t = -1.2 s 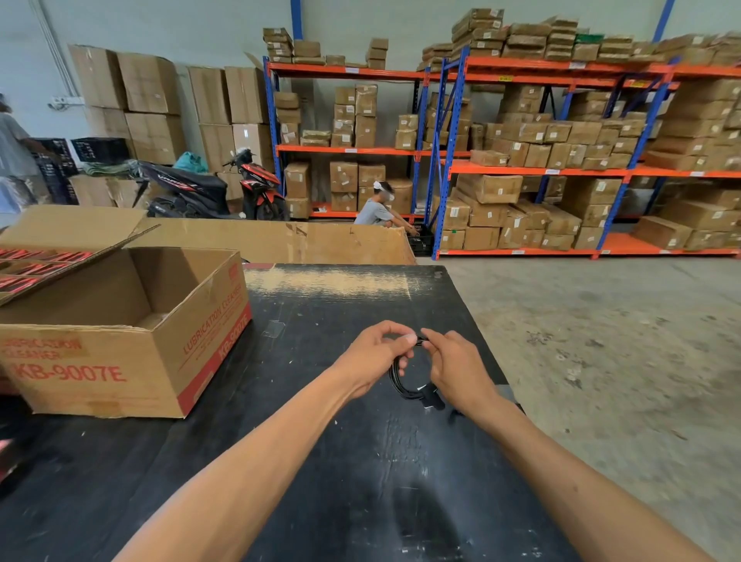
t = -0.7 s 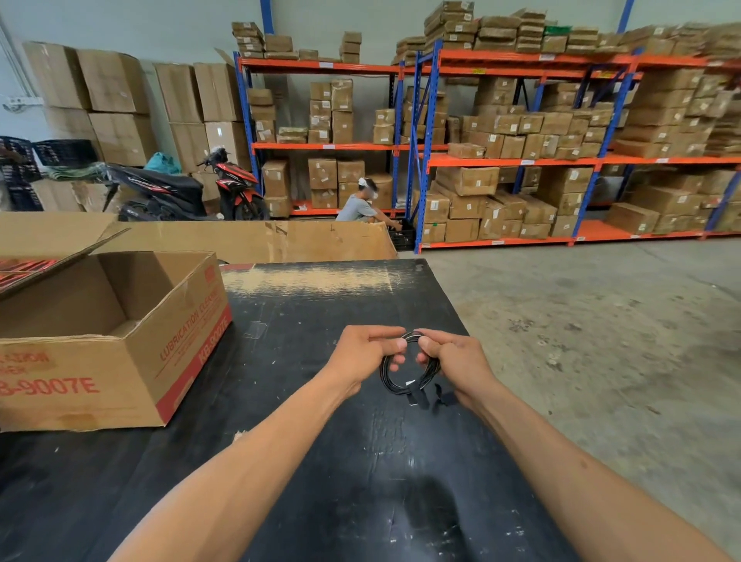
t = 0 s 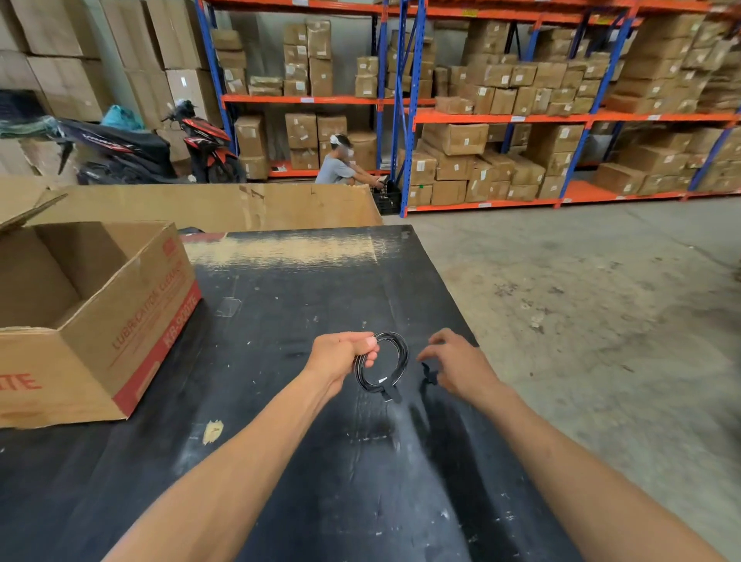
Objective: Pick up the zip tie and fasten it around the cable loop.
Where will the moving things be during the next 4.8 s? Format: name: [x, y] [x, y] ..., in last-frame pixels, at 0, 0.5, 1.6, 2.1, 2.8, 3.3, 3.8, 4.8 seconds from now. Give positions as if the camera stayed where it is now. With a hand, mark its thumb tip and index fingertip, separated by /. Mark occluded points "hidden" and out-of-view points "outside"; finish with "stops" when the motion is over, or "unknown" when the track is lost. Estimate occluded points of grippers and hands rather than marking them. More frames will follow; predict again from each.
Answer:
coiled black cable loop: [381, 362] [361, 359] [396, 339] [381, 359] [381, 373] [381, 376] [390, 347] [428, 399]
black zip tie strap: [428, 375] [417, 364] [395, 319] [382, 326] [381, 343] [385, 349] [407, 343] [452, 397]
left hand: [374, 346]/[372, 342] [352, 345]/[352, 342] [389, 326]/[383, 317] [382, 341]/[376, 322] [391, 366]/[389, 345] [391, 371]/[382, 350] [398, 357]/[399, 345] [401, 393]/[401, 387]
right hand: [445, 368]/[418, 356] [426, 355]/[430, 356] [399, 324]/[403, 319] [402, 343]/[385, 331] [392, 343]/[384, 334] [388, 342]/[379, 334] [414, 326]/[411, 332] [443, 400]/[456, 398]

